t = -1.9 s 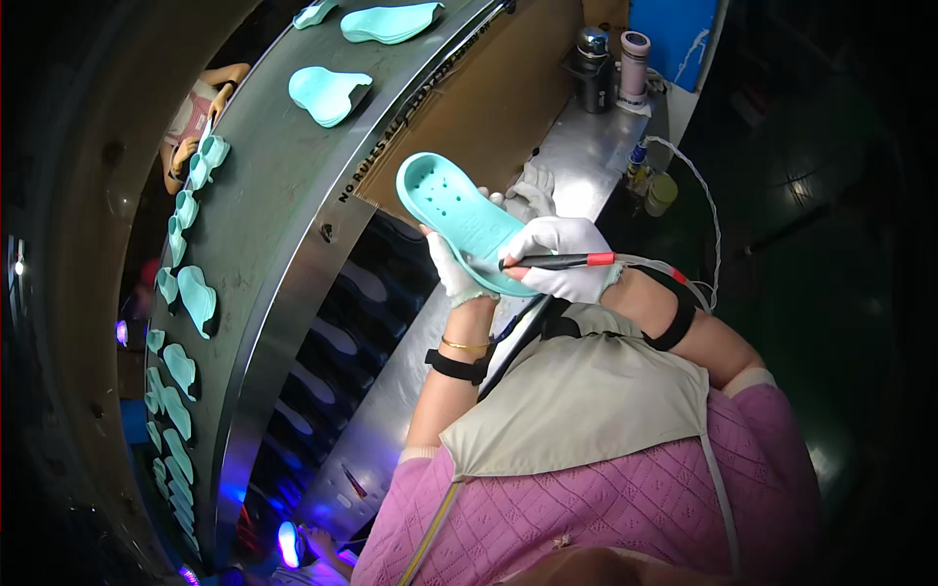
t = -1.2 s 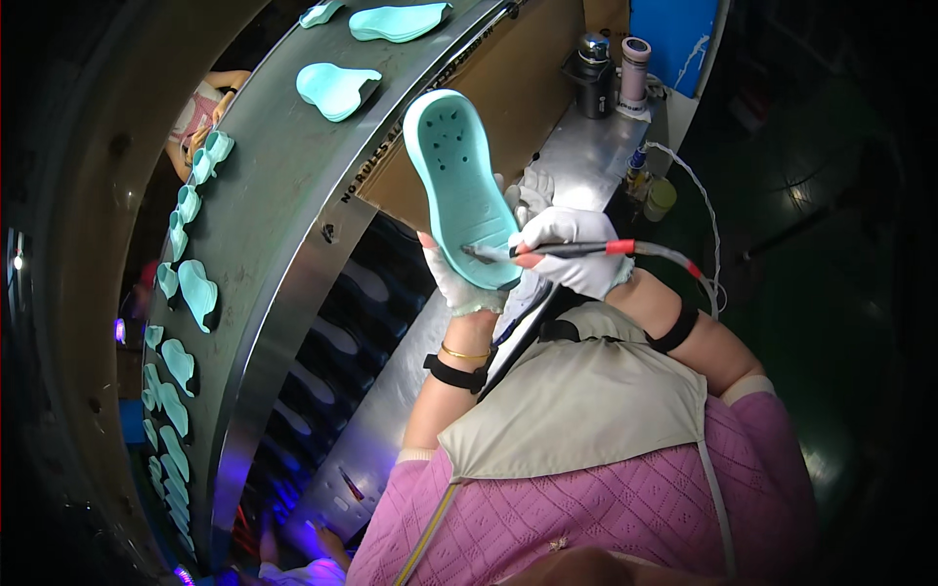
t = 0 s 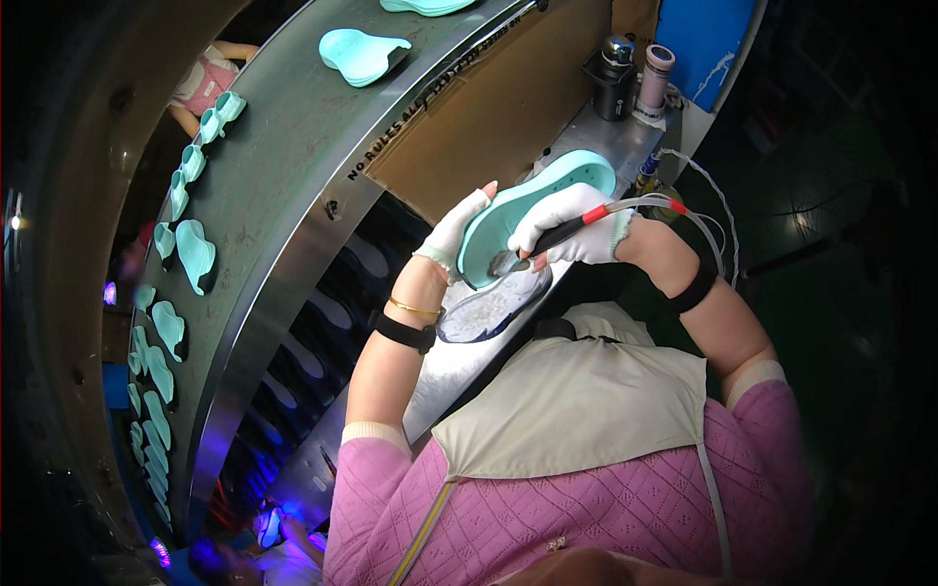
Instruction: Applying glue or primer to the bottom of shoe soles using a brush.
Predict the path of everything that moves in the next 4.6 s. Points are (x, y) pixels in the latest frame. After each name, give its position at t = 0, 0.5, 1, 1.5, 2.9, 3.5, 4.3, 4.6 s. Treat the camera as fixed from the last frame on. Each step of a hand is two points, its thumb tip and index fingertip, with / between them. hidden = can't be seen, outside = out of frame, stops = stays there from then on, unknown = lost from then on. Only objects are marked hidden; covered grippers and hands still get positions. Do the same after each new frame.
glue brush with red tape: (557, 234) (554, 236) (545, 213) (550, 117) (551, 173) (519, 212) (547, 263) (566, 274)
turquoise shoe sole: (525, 208) (486, 178) (479, 187) (483, 182) (309, 92) stops
turquoise shoe sole: (195, 253) (195, 253) (195, 253) (195, 253) (215, 302) (471, 296) (484, 289) (487, 265)
left hand: (481, 188)/(496, 187) (435, 188)/(486, 173) (431, 210)/(476, 186) (425, 199)/(486, 173) (159, 354)/(175, 336) (386, 256)/(446, 219) (395, 247)/(472, 217) (441, 271)/(501, 241)
right hand: (543, 266)/(535, 250) (517, 250)/(520, 245) (505, 222)/(505, 217) (518, 115)/(518, 108) (530, 182)/(519, 165) (497, 229)/(491, 206) (512, 280)/(504, 271) (536, 288)/(531, 276)

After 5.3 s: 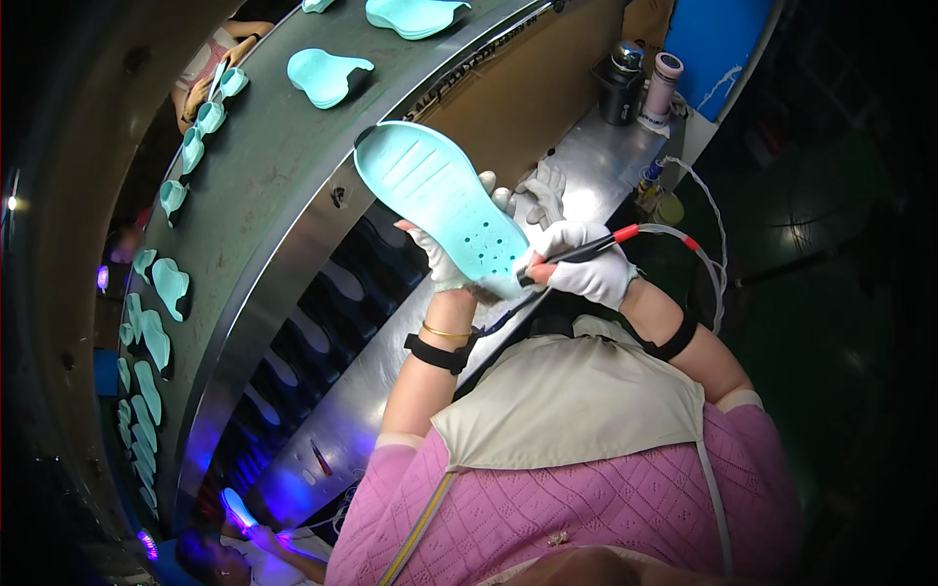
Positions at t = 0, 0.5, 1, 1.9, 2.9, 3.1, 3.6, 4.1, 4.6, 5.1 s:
glue brush with red tape: (573, 253) (575, 261) (567, 254) (568, 236) (570, 275) (570, 263) (554, 288) (551, 279) (540, 269) (532, 289)
turquoise shoe sole: (444, 208) (492, 209) (490, 222) (510, 258) (479, 205) (467, 198) (476, 196) (502, 205) (506, 235) (452, 205)
left hand: (387, 226)/(466, 169) (434, 196)/(503, 198) (464, 183)/(503, 185) (453, 233)/(505, 216) (431, 228)/(479, 188) (414, 228)/(464, 186) (418, 218)/(475, 191) (428, 198)/(474, 194) (465, 211)/(485, 205) (403, 216)/(467, 192)
right hand: (531, 275)/(532, 266) (552, 300)/(550, 285) (551, 273)/(545, 269) (525, 243)/(526, 233) (526, 285)/(526, 270) (521, 274)/(527, 264) (520, 302)/(520, 288) (516, 309)/(512, 281) (528, 302)/(516, 286) (491, 309)/(491, 300)

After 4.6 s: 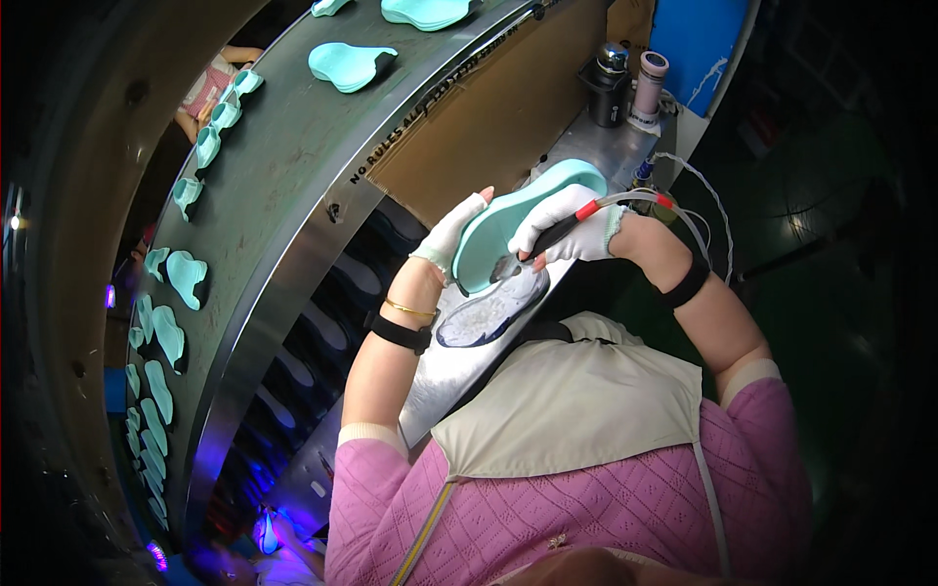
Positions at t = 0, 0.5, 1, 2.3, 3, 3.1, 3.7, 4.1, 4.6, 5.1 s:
glue brush with red tape: (551, 236) (546, 252) (544, 218) (544, 248) (562, 205) (554, 207) (541, 194) (525, 209) (512, 263) (567, 280)
turquoise shoe sole: (516, 217) (466, 190) (472, 199) (412, 184) (285, 135) stops
turquoise shoe sole: (186, 277) (186, 277) (186, 277) (186, 277) (186, 277) (183, 273) (313, 350) (465, 303) (478, 289) (489, 292)
left hand: (480, 193)/(496, 190) (424, 198)/(481, 176) (425, 218)/(476, 187) (369, 212)/(419, 180) (226, 266)/(203, 248) (225, 282)/(205, 264) (204, 337)/(238, 342) (383, 253)/(444, 213) (397, 241)/(456, 207) (429, 280)/(500, 249)
right hand: (542, 266)/(530, 252) (510, 271)/(510, 265) (512, 230)/(510, 221) (523, 256)/(518, 252) (533, 212)/(526, 200) (525, 219)/(519, 206) (515, 207)/(512, 192) (493, 223)/(492, 204) (486, 257)/(478, 245) (535, 294)/(531, 284)

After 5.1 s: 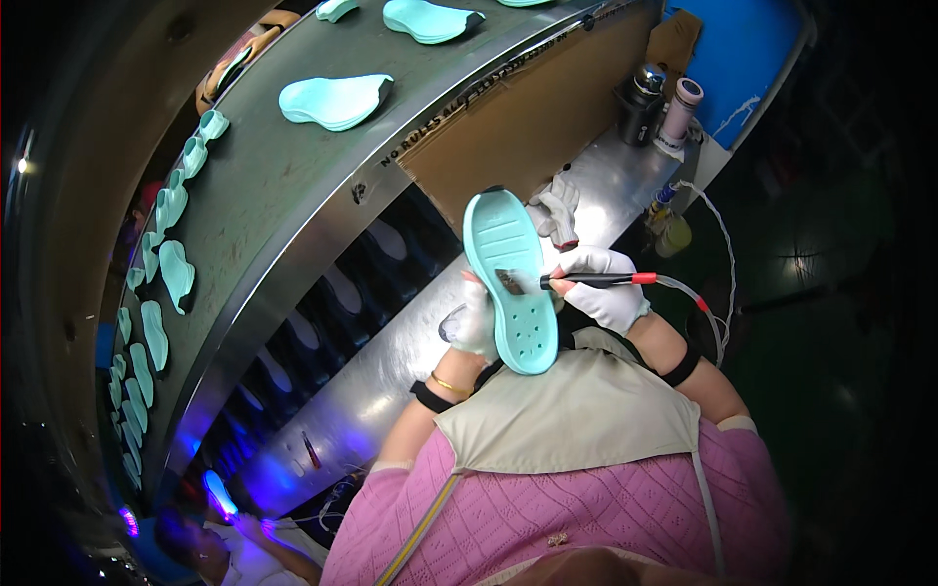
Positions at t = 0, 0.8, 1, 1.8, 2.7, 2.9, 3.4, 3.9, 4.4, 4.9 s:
glue brush with red tape: (585, 280) (576, 283) (579, 278) (579, 270) (571, 241) (574, 251) (571, 294) (574, 293) (564, 310) (537, 305)
turquoise shoe sole: (511, 280) (468, 220) (488, 228) (503, 247) (528, 279) (517, 272) (487, 248) (491, 219) (490, 212) (512, 239)
left hand: (454, 261)/(524, 243) (407, 233)/(487, 186) (429, 221)/(513, 204) (492, 201)/(527, 205) (483, 259)/(530, 241) (467, 248)/(515, 232) (437, 234)/(490, 208) (434, 242)/(501, 204) (428, 215)/(490, 195) (456, 221)/(481, 215)
right hand: (553, 289)/(551, 279) (545, 293)/(548, 280) (550, 306)/(549, 291) (558, 290)/(557, 289) (538, 240)/(541, 227) (537, 256)/(539, 245) (537, 295)/(535, 289) (535, 300)/(540, 291) (530, 328)/(531, 315) (519, 332)/(509, 316)

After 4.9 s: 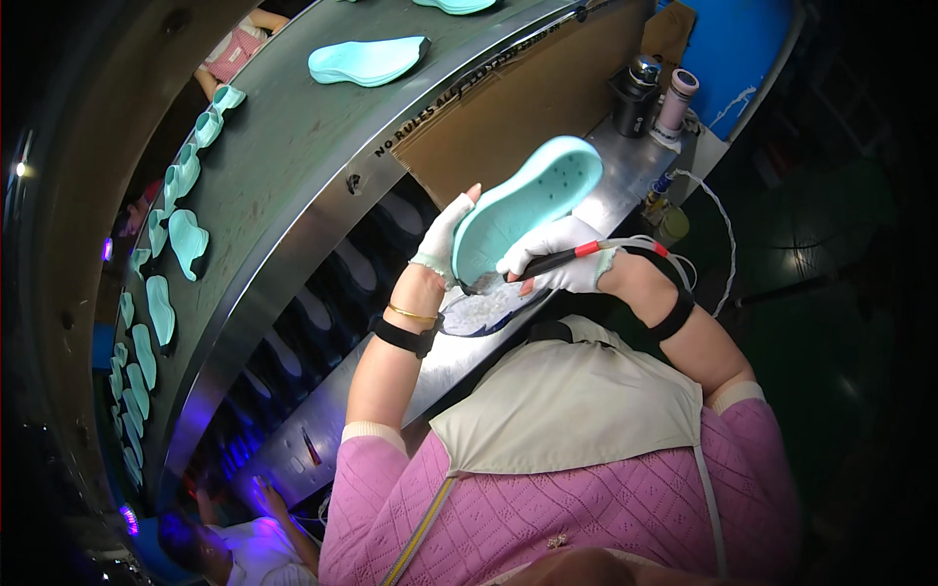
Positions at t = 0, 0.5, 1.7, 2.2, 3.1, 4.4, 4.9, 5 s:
glue brush with red tape: (545, 264) (570, 226) (545, 219) (532, 188) (491, 239) (549, 183) (530, 185) (526, 207)
turquoise shoe sole: (520, 205) (509, 214) (472, 191) (464, 200) (400, 165) (306, 118) stops
turquoise shoe sole: (188, 242) (188, 242) (188, 242) (188, 242) (188, 242) (303, 364) (498, 267) (510, 258)
left hand: (466, 192)/(489, 189) (465, 193)/(485, 194) (419, 213)/(471, 181) (409, 226)/(464, 197) (322, 203)/(391, 159) (204, 299)/(229, 303) (409, 232)/(475, 194) (427, 220)/(476, 192)
right hand: (529, 291)/(519, 274) (551, 261)/(540, 247) (508, 225)/(510, 215) (507, 199)/(505, 186) (467, 246)/(458, 231) (532, 185)/(523, 170) (497, 195)/(498, 176) (495, 219)/(493, 196)

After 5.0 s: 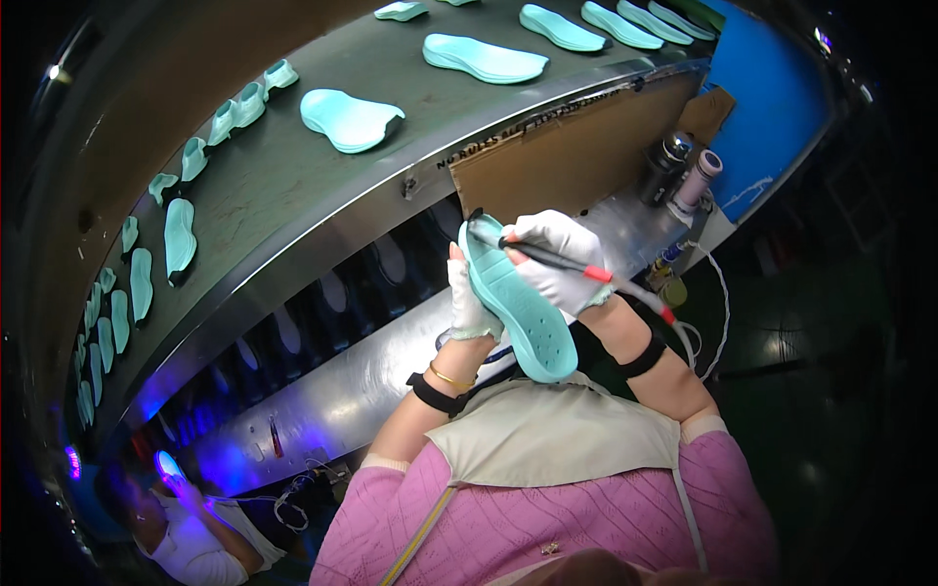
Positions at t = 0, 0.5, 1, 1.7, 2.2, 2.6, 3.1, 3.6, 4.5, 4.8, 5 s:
glue brush with red tape: (544, 255) (568, 298) (582, 316) (577, 319) (579, 320) (611, 294) (608, 244) (563, 315) (583, 320) (581, 321) (570, 339)
turquoise shoe sole: (517, 299) (505, 315) (495, 262) (508, 243) (514, 263) (499, 232) (532, 296) (513, 282) (508, 236) (517, 234) (521, 241)
left hand: (444, 245)/(496, 229) (434, 250)/(513, 245) (445, 265)/(515, 237) (454, 229)/(534, 230) (492, 218)/(532, 236) (463, 217)/(511, 214) (506, 274)/(546, 263) (475, 258)/(519, 244) (452, 254)/(510, 232) (458, 238)/(513, 226) (463, 232)/(518, 231)
right hand: (512, 259)/(516, 237) (536, 305)/(535, 293) (549, 324)/(554, 311) (551, 346)/(550, 328) (558, 336)/(557, 331) (589, 306)/(584, 301) (574, 233)/(581, 229) (541, 306)/(540, 301) (545, 322)/(549, 313) (540, 329)/(545, 318) (533, 359)/(532, 345)

